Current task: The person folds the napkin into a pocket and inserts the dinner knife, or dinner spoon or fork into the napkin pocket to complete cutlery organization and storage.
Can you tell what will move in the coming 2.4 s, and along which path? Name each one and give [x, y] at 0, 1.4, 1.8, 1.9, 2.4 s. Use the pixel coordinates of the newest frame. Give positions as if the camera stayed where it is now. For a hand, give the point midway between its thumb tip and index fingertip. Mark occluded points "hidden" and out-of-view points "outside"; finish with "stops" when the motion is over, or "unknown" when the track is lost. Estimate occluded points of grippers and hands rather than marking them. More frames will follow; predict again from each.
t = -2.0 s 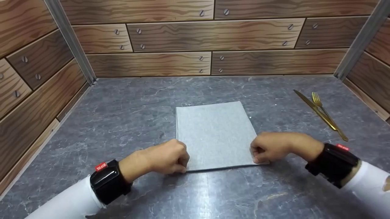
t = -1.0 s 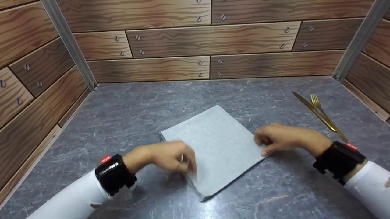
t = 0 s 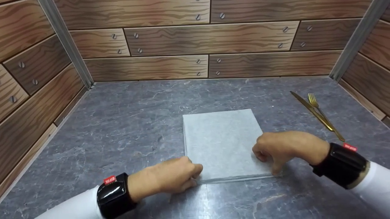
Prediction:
left hand: [200, 180] [199, 172] [201, 179] [201, 179] [198, 185]

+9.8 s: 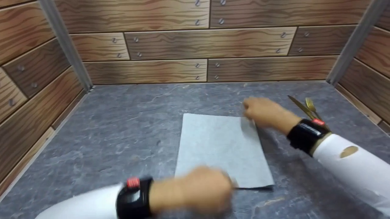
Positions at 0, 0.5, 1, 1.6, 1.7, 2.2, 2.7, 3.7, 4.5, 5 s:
gray cloth napkin: hidden [225, 150] [225, 151] [224, 151] [225, 151] [224, 151] [224, 151] [222, 145] [222, 149] [222, 142]

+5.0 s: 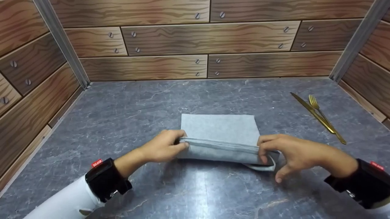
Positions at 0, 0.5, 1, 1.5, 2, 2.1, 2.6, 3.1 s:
left hand: [193, 147] [193, 134] [192, 133] [191, 136] [189, 132] [189, 128] [196, 125] [194, 133]
right hand: [273, 174] [258, 145] [258, 140] [258, 140] [255, 138] [255, 138] [253, 127] [249, 131]

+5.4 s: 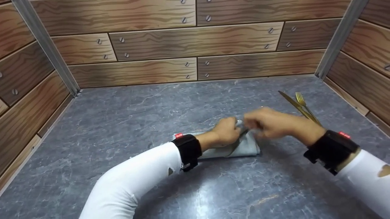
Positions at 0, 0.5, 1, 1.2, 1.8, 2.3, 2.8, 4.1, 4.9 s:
gray cloth napkin: [218, 148] [218, 149] [218, 151] [217, 149] [214, 145] [215, 146] [217, 148] [216, 153] [218, 157]
left hand: [243, 132] [242, 137] [246, 144] [232, 146] [197, 147] [199, 148] [195, 154] [191, 159] [199, 164]
right hand: [257, 135] [254, 144] [252, 140] [249, 141] [239, 148] [241, 145] [245, 154] [244, 144] [243, 145]

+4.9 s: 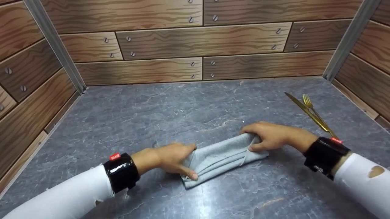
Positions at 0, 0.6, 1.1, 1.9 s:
gray cloth napkin: [222, 158] [221, 161] [222, 159] [204, 151]
left hand: [202, 164] [193, 162] [188, 166] unknown
right hand: [248, 146] [248, 145] [249, 146] [225, 177]

